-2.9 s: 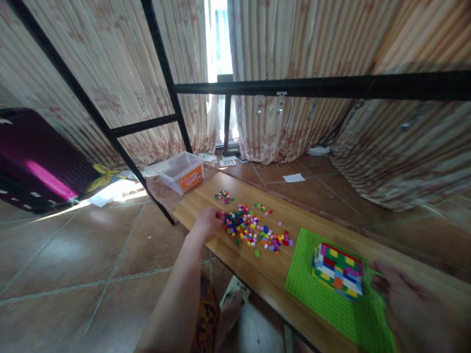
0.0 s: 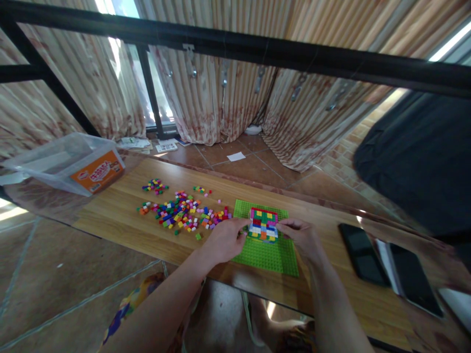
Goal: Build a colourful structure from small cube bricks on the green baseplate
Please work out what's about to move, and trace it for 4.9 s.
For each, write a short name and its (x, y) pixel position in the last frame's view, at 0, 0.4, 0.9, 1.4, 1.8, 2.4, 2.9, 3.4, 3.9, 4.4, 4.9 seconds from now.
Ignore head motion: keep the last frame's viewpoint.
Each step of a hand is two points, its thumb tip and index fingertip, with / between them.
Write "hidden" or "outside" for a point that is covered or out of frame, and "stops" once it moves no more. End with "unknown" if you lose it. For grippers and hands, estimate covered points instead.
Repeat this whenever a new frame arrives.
left hand: (245, 235)/(254, 226) (238, 230)/(246, 226) (210, 212)/(216, 217) (203, 215)/(211, 216) (194, 220)/(203, 217) (192, 216)/(200, 219) (200, 212)/(204, 217) (243, 226)/(249, 220) (254, 231)/(262, 223) stops
right hand: (276, 224)/(278, 226) (284, 223)/(285, 225) (260, 239)/(264, 207) (269, 228)/(279, 206) (226, 227)/(220, 227) (216, 225)/(211, 222) (221, 222)/(218, 223) (268, 216)/(263, 215) (261, 218)/(258, 217) (269, 221)/(263, 218) (269, 222)/(261, 219)

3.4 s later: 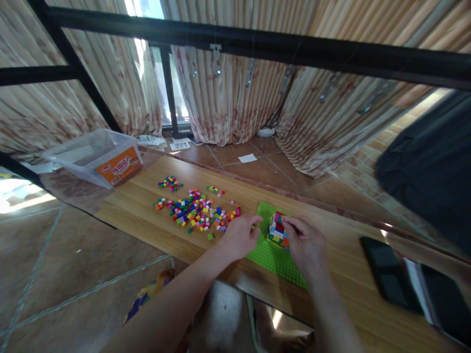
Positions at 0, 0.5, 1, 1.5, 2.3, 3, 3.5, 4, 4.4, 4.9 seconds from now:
left hand: (257, 230)/(263, 224) (267, 236)/(276, 228) (268, 235)/(276, 226) (268, 235)/(276, 229) (260, 229)/(268, 223) (224, 221)/(229, 221) (229, 225)/(234, 228) (225, 216)/(229, 219) (228, 209)/(229, 208) (237, 211)/(235, 212)
right hand: (284, 222)/(278, 220) (276, 223)/(272, 221) (285, 227)/(278, 223) (284, 228)/(275, 223) (292, 225)/(286, 220) (289, 224)/(284, 219) (281, 224)/(275, 219) (270, 228)/(262, 223) (268, 227)/(260, 223) (273, 229)/(264, 224)

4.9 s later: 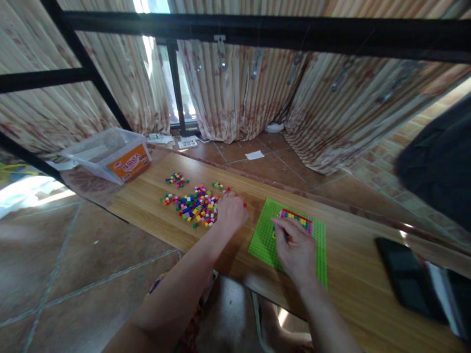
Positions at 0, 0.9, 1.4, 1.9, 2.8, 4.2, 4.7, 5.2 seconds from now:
small pink brick: hidden (287, 216) (289, 221) (295, 224) (282, 218) stops
left hand: (243, 207)/(241, 208) (285, 220)/(288, 222) (291, 219)/(289, 227) (273, 217)/(278, 218) (278, 222)/(288, 222) (234, 207)/(241, 207) (232, 218)/(236, 218) (236, 216)/(238, 220)
right hand: (279, 226)/(270, 221) (291, 222)/(286, 217) (288, 225)/(285, 217) (297, 224)/(294, 221) (288, 224)/(289, 216) (310, 222)/(304, 217) stops

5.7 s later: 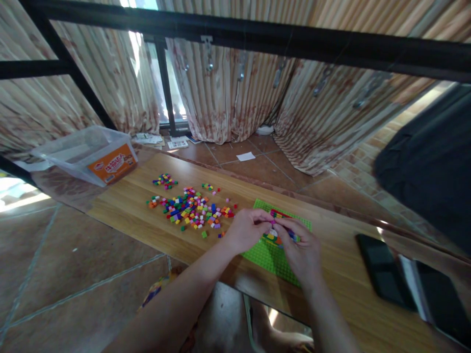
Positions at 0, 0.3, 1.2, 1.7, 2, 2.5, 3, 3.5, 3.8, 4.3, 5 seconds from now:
left hand: (270, 226)/(276, 225) (274, 226)/(279, 221) (264, 227)/(273, 223) (265, 228)/(273, 223) (264, 229)/(275, 225) (247, 214)/(254, 212) (222, 207)/(228, 209) (227, 208)/(232, 211) (251, 211)/(255, 213) (280, 232)/(276, 225) (269, 226)/(273, 222)
right hand: (276, 227)/(273, 222) (282, 225)/(278, 223) (281, 224)/(277, 224) (279, 224)/(275, 223) (278, 224)/(273, 224) (298, 221)/(293, 218) (297, 220)/(293, 218) (295, 221)/(291, 219) (295, 221)/(290, 219) (281, 233)/(275, 228) (284, 226)/(282, 225)

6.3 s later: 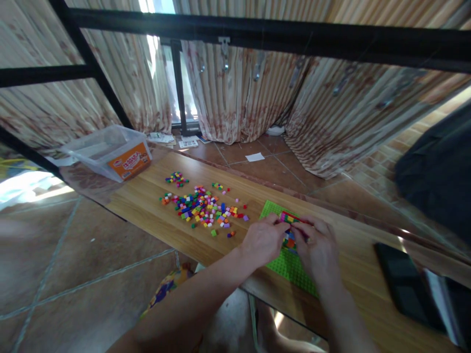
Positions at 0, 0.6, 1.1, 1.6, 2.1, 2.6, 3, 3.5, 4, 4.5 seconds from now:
small indigo brick: hidden hidden hidden hidden hidden hidden (228, 202) (275, 240) (285, 226) (283, 225)
left hand: (284, 235)/(288, 231) (283, 238)/(287, 231) (259, 226)/(260, 223) (188, 197)/(197, 193) (197, 203)/(202, 202) (221, 209)/(221, 210) (227, 205)/(229, 208) (273, 238)/(272, 251) (270, 224)/(276, 223) (276, 221)/(282, 224)
right hand: (294, 228)/(289, 226) (292, 235)/(289, 230) (288, 238)/(289, 227) (293, 231)/(293, 226) (284, 228)/(285, 223) (285, 227)/(284, 222) (292, 227)/(290, 221) (275, 245)/(272, 236) (291, 230)/(287, 226) (288, 225)/(287, 224)

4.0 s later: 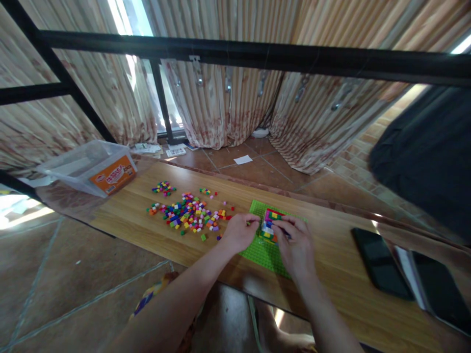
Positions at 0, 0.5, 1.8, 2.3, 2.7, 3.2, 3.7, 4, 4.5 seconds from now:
left hand: (256, 223)/(263, 222) (262, 220)/(269, 222) (200, 208)/(207, 207) (169, 223)/(171, 221) (177, 219)/(179, 218) (180, 215)/(183, 210) (183, 214)/(183, 208) (229, 218)/(224, 210) (251, 227)/(247, 231)
right hand: (276, 226)/(272, 223) (273, 222)/(272, 222) (282, 227)/(281, 223) (278, 223)/(277, 221) (279, 223)/(279, 220) (280, 224)/(280, 222) (278, 224)/(278, 222) (250, 223)/(249, 216) (247, 229)/(245, 231)

